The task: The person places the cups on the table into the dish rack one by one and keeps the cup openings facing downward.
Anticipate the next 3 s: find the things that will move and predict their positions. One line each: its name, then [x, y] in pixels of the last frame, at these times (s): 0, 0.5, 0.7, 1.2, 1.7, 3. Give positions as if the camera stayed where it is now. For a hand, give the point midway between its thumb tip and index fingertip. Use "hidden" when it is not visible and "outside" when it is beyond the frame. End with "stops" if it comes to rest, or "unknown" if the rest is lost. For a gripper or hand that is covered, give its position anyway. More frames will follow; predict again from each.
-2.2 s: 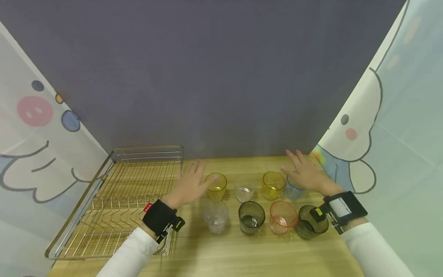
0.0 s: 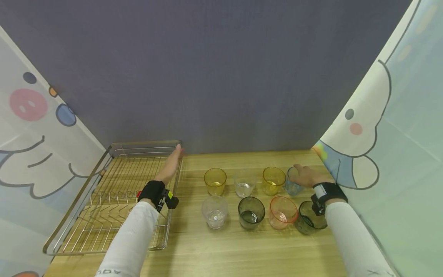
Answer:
blue glass cup: [295, 182] [295, 181] [294, 181] [294, 181] [294, 182] [299, 155]
left hand: [178, 147] [175, 149] [175, 150] [179, 155] [175, 155] [189, 144]
right hand: [295, 174] [295, 177] [293, 176] [292, 179] [291, 181] [299, 151]

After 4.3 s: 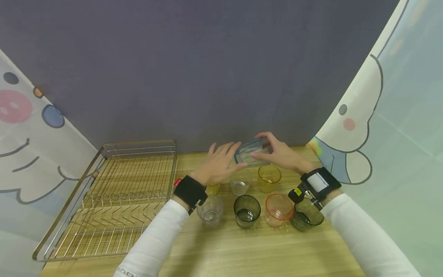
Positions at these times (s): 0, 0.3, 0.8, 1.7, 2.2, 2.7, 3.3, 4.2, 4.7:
blue glass cup: [252, 152] [247, 158] [245, 158] [236, 158] [224, 159] [205, 164] [185, 168] [166, 174] [159, 189]
left hand: [243, 153] [242, 156] [236, 151] [225, 146] [215, 147] [196, 151] [174, 155] [158, 164] [156, 178]
right hand: [255, 146] [248, 151] [246, 150] [238, 148] [246, 146] [263, 143] [275, 146] [271, 148] [270, 150]

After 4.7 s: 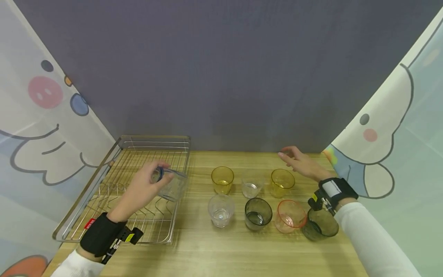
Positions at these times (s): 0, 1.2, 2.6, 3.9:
blue glass cup: [170, 183] [162, 212] [158, 221] [158, 222]
left hand: [168, 172] [164, 201] [161, 211] [167, 215]
right hand: [283, 154] [243, 153] [194, 191] [194, 194]

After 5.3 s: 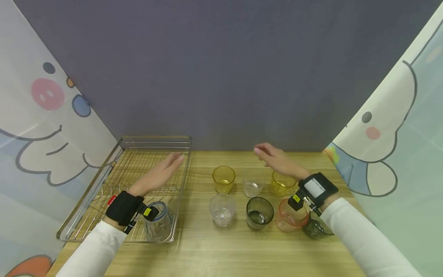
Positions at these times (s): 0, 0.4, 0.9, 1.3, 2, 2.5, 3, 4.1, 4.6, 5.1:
smoky gray glass cup: [318, 226] [318, 226] [318, 226] [318, 226] [318, 226] [318, 226] [322, 221] [324, 216] [325, 213] [326, 199]
left hand: [179, 156] [186, 149] [187, 155] [188, 157] [193, 158] [194, 160] [195, 160] [186, 152] [182, 143] [194, 136]
right hand: [255, 150] [267, 151] [281, 171] [297, 177] [312, 210] [311, 218] [314, 226] [320, 222] [322, 218] [323, 197]

